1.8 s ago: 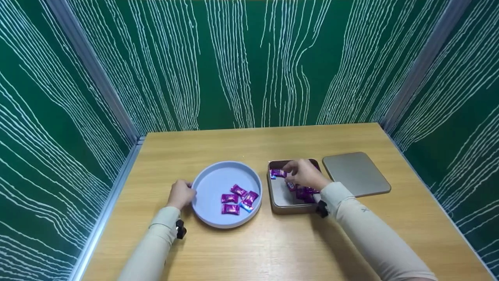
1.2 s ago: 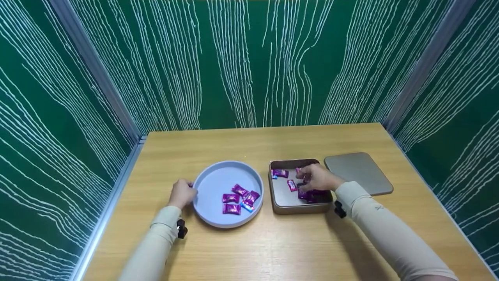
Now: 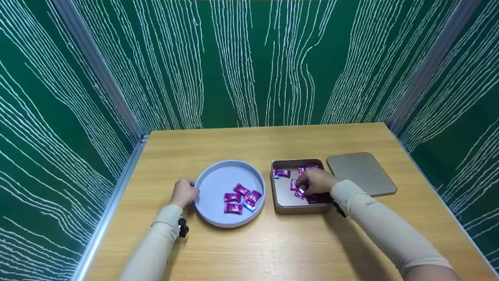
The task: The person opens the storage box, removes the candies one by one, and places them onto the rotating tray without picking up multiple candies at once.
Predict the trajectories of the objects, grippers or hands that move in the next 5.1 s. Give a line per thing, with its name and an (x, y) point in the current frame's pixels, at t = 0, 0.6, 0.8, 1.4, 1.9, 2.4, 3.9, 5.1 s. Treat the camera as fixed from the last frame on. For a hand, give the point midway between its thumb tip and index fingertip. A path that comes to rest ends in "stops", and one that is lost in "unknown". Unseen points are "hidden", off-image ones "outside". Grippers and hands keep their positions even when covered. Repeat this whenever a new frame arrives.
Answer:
purple wrapped candy: (301, 192) (297, 189) (295, 185) (286, 171) (272, 168) (259, 169) (233, 191) (229, 189)
right hand: (311, 189) (310, 187) (311, 182) (301, 170) (286, 168) (271, 170) (246, 191) (270, 170)

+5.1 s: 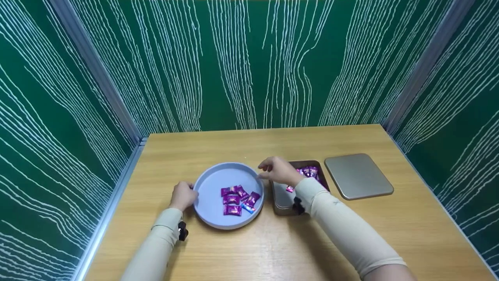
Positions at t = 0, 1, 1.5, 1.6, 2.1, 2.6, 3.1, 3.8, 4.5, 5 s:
small magenta wrapped candy: (290, 188) (290, 188) (290, 188) (290, 188) (290, 186) (290, 184) (287, 174) (266, 173) (244, 185) (237, 194)
right hand: (269, 172) (295, 179) (299, 182) (299, 183) (300, 187) (300, 185) (297, 175) (276, 173) (255, 183) (247, 192)

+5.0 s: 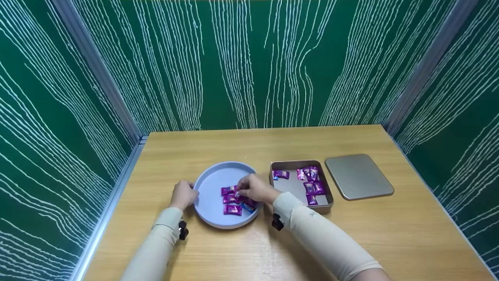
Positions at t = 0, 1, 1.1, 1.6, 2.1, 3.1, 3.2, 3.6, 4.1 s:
right hand: (248, 191) (262, 178) (266, 177) (283, 174) (294, 176) stops

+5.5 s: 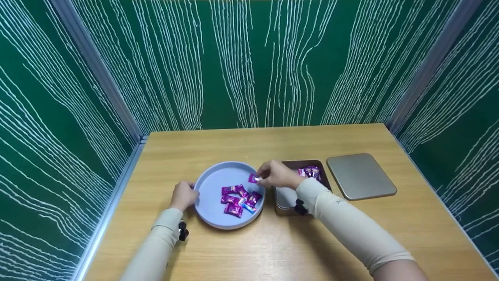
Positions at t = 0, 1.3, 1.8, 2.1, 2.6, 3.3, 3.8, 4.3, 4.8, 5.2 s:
purple wrapped candy: (254, 179) (235, 200) stops
small blue and white wrapped candy: (277, 176) (277, 176) (277, 176) (277, 176) (277, 176) (277, 176) (281, 180) stops
right hand: (268, 180) (247, 200) (254, 189) (266, 177) (285, 171) (287, 179) (291, 181) (296, 183) stops

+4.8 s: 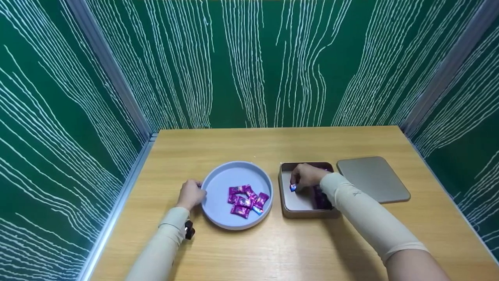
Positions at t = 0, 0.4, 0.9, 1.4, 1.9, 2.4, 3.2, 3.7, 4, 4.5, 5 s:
small blue and white wrapped candy: (293, 187) (291, 183) (284, 176) (264, 181) (248, 193) stops
right hand: (305, 186) (304, 183) (295, 177) (275, 181) (260, 193) (254, 195) (284, 179) (308, 185) (316, 190) (324, 194) (322, 194)

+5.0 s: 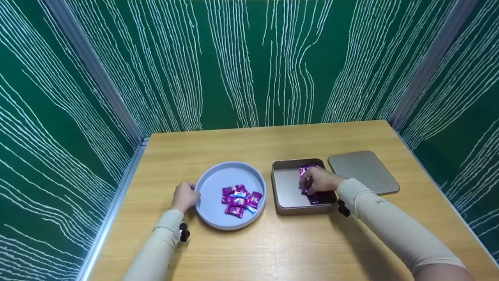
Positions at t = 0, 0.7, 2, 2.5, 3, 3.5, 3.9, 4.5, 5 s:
purple wrapped candy: (306, 190) (305, 188) (276, 169) (255, 185) (244, 193) (238, 199) stops
right hand: (314, 190) (312, 190) (283, 173) (261, 185) (250, 195) (248, 197) (254, 192) (284, 180) (307, 190)

